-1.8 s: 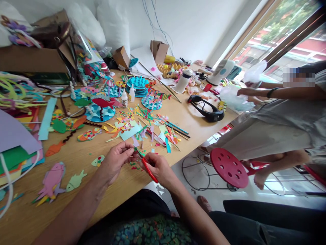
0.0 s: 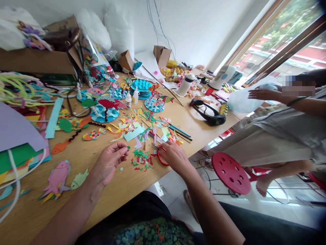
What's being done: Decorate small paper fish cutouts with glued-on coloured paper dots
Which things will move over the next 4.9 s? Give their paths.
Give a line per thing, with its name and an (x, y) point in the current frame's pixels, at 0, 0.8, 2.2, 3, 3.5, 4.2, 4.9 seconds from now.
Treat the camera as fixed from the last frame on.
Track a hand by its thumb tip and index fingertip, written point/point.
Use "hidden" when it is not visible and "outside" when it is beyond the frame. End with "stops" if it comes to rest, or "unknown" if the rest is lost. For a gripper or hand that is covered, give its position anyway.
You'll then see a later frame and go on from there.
left hand: (130, 148)/(127, 147) (122, 150)/(121, 152) (94, 167)/(99, 166) (92, 167)/(101, 163) stops
right hand: (159, 151)/(159, 152) (125, 151)/(126, 153) (113, 160)/(110, 163) (113, 159)/(111, 162) (113, 159)/(112, 161) (113, 159)/(112, 161) (112, 159)/(108, 161)

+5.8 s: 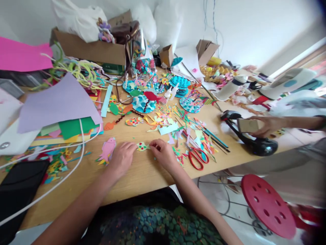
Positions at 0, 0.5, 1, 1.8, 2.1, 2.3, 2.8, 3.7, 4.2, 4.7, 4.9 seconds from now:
left hand: (130, 151)/(139, 149) (130, 151)/(139, 148) (131, 151)/(139, 149) (131, 151)/(139, 148) (130, 150)/(139, 148) (133, 149)/(144, 148) (141, 149)/(146, 149) (136, 148)/(145, 147) (127, 152)/(139, 151) stops

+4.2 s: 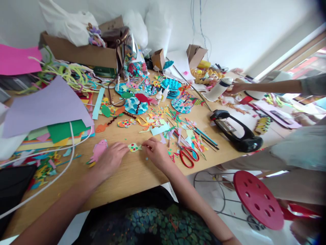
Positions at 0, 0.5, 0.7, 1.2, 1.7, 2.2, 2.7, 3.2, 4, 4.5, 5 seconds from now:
left hand: (119, 153)/(130, 152) (120, 152)/(130, 151) (120, 152)/(130, 151) (112, 153)/(126, 150) (118, 155)/(130, 152) (119, 155)/(130, 152) (118, 155)/(130, 152) (119, 155)/(130, 153) (127, 159)/(133, 159) (124, 164)/(138, 158) (118, 154)/(130, 151)
right hand: (144, 147)/(140, 146) (139, 147)/(135, 149) (139, 148)/(135, 149) (151, 152)/(146, 153) (140, 149)/(135, 150) (138, 148)/(135, 150) (139, 147)/(136, 149) (140, 147)/(136, 148) (147, 152)/(146, 155) (156, 160)/(152, 161) (148, 152)/(143, 153)

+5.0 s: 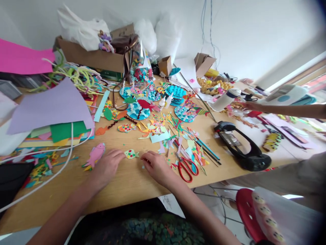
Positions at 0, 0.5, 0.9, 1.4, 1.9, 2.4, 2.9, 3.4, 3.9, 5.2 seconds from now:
left hand: (115, 160)/(127, 157) (118, 157)/(128, 156) (119, 158)/(127, 157) (120, 161)/(127, 158) (118, 161)/(128, 159) (117, 162)/(127, 158) (118, 162)/(127, 158) (117, 161)/(127, 158) (117, 162)/(127, 160) (122, 155)/(126, 147)
right hand: (145, 160)/(140, 161) (139, 156)/(134, 155) (138, 156)/(132, 156) (139, 157)/(134, 157) (138, 158)/(133, 157) (138, 157)/(133, 158) (138, 157)/(133, 156) (139, 157)/(135, 156) (137, 156)/(133, 157) (140, 154)/(137, 156)

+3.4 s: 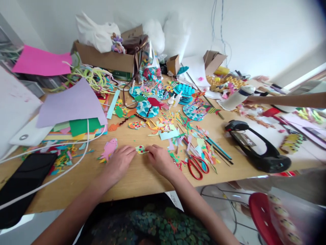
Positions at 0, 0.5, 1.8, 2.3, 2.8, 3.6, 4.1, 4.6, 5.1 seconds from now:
pale green paper fish with coloured dots: (141, 150) (140, 149) (140, 150) (142, 148) (135, 145) (133, 144) (134, 143) (134, 145) (136, 145)
small green paper dot: (143, 151) (143, 151) (143, 151) (144, 150) (137, 147) (135, 146) (135, 144) (135, 147) (138, 147)
left hand: (128, 156)/(138, 154) (128, 156)/(138, 155) (134, 150)/(137, 143) (134, 145)/(136, 139) (132, 145)/(131, 146) (130, 144)/(129, 144) (130, 144)/(129, 144) (132, 145)/(129, 145) (132, 145)/(131, 146)
right hand: (150, 152)/(145, 152) (147, 152)/(143, 152) (150, 150)/(147, 152) (153, 149)/(149, 151) (150, 146)/(148, 144) (137, 146)/(137, 146) (138, 146)/(138, 145) (140, 147)/(140, 147) (148, 146)/(147, 147)

